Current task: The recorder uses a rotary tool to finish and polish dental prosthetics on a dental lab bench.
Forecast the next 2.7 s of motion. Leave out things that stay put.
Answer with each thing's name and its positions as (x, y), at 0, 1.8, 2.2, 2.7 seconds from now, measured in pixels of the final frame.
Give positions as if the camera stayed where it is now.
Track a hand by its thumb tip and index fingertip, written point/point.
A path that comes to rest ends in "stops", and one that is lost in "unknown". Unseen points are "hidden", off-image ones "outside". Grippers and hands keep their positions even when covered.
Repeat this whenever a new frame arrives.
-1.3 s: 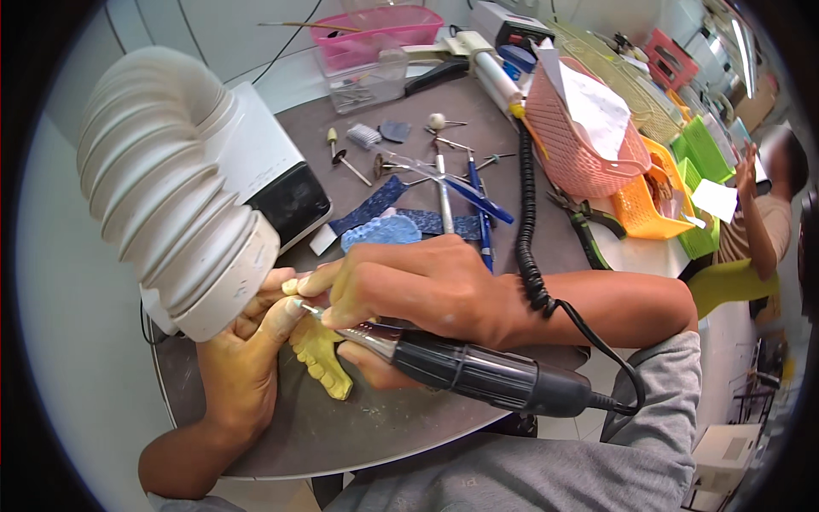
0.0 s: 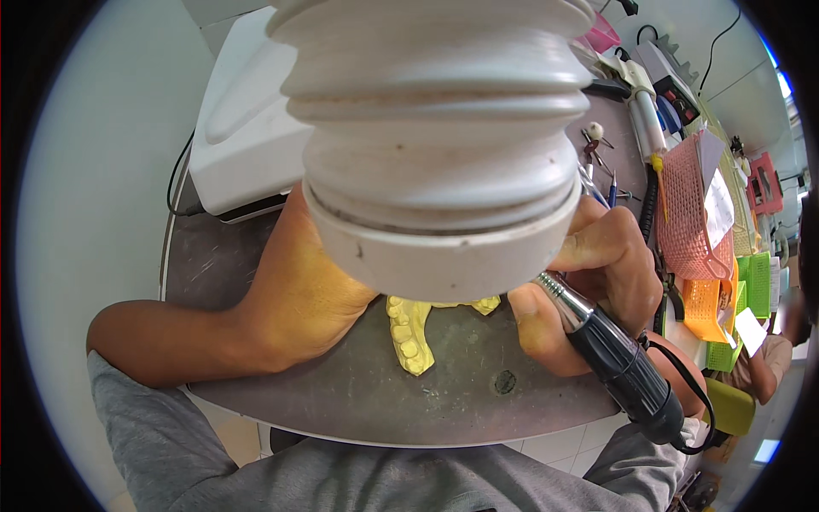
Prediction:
left hand: (422, 234)/(417, 188) (438, 251)/(429, 198) stops
right hand: (514, 287)/(548, 250) (508, 296)/(538, 262) stops

